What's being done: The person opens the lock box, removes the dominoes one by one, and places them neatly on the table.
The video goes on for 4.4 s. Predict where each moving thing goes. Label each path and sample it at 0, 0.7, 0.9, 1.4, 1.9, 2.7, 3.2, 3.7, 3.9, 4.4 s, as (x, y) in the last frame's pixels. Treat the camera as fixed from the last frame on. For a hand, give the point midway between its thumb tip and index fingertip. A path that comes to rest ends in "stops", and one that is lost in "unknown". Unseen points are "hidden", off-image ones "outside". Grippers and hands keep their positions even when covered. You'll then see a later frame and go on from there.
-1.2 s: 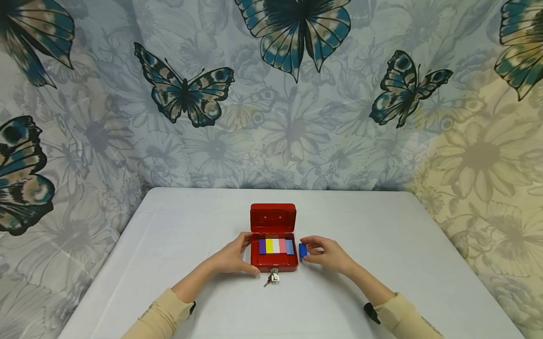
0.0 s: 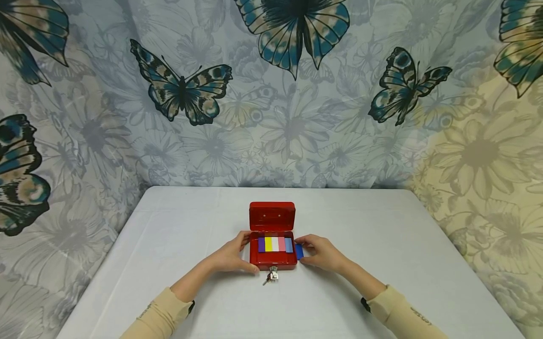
right hand: (305, 252) (305, 252) (305, 252) (306, 243) (296, 240) (282, 244) (279, 246) (276, 248) (275, 251) (271, 253)

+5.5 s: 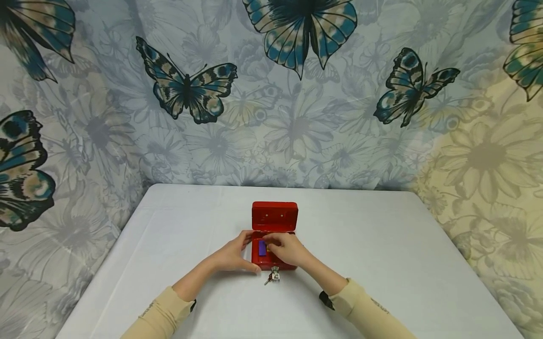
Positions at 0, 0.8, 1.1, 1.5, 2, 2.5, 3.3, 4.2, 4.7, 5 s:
purple domino: (262, 248) (261, 249) (259, 250) (258, 251) (258, 251) (258, 250) (267, 246) (278, 241) (291, 243) (300, 243)
right hand: (273, 244) (270, 245) (269, 247) (266, 249) (262, 252) (262, 253) (271, 248) (283, 242) (297, 243) (306, 243)

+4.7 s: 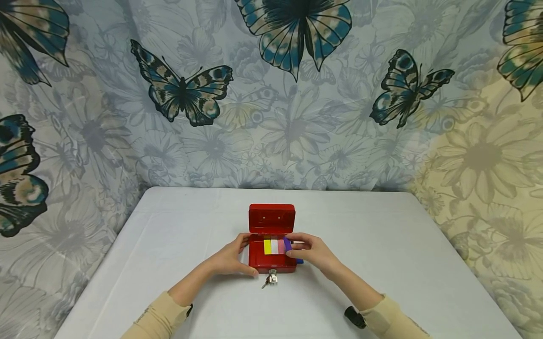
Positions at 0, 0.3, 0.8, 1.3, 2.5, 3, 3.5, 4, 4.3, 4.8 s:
purple domino: (288, 245) (297, 245) (305, 248) (308, 250) (306, 253) stops
right hand: (294, 245) (304, 245) (312, 248) (314, 253) (313, 255) (313, 255) (314, 250) (309, 244) (307, 244) (299, 241)

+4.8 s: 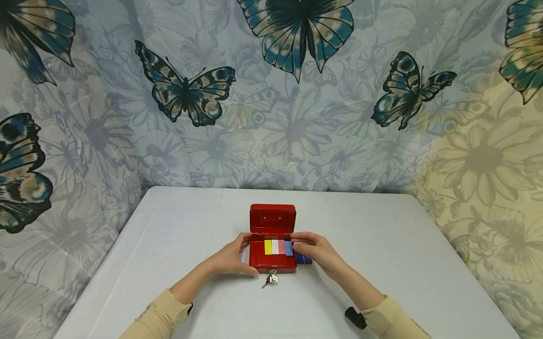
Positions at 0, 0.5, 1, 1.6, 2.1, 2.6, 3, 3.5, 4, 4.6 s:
right hand: (300, 242) (287, 243) (281, 244) (276, 248) (274, 251) (271, 251) (270, 252) (269, 256) (273, 250) (271, 251)

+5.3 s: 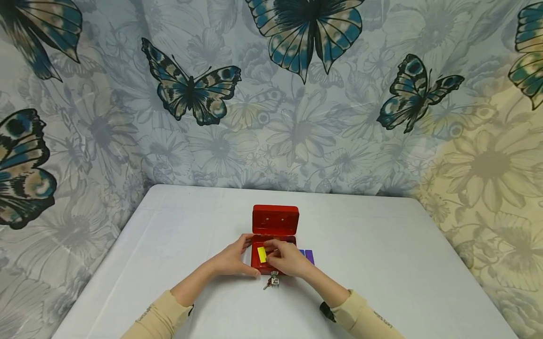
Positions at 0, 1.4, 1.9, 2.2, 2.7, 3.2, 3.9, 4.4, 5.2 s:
yellow domino: (262, 254) (258, 256) (257, 256) (257, 256) (259, 256) (260, 254) (265, 253) (272, 250) (300, 247)
right hand: (273, 254) (264, 258) (263, 261) (263, 261) (264, 259) (266, 258) (271, 255) (279, 252) (306, 248)

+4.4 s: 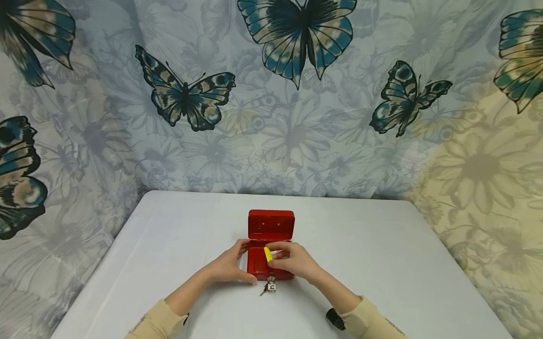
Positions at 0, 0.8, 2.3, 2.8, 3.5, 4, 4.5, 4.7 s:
yellow domino: (268, 254) (296, 251) (315, 259) stops
right hand: (275, 256) (302, 252) (320, 262) (322, 262) (323, 260) (322, 256) (317, 250) (313, 248)

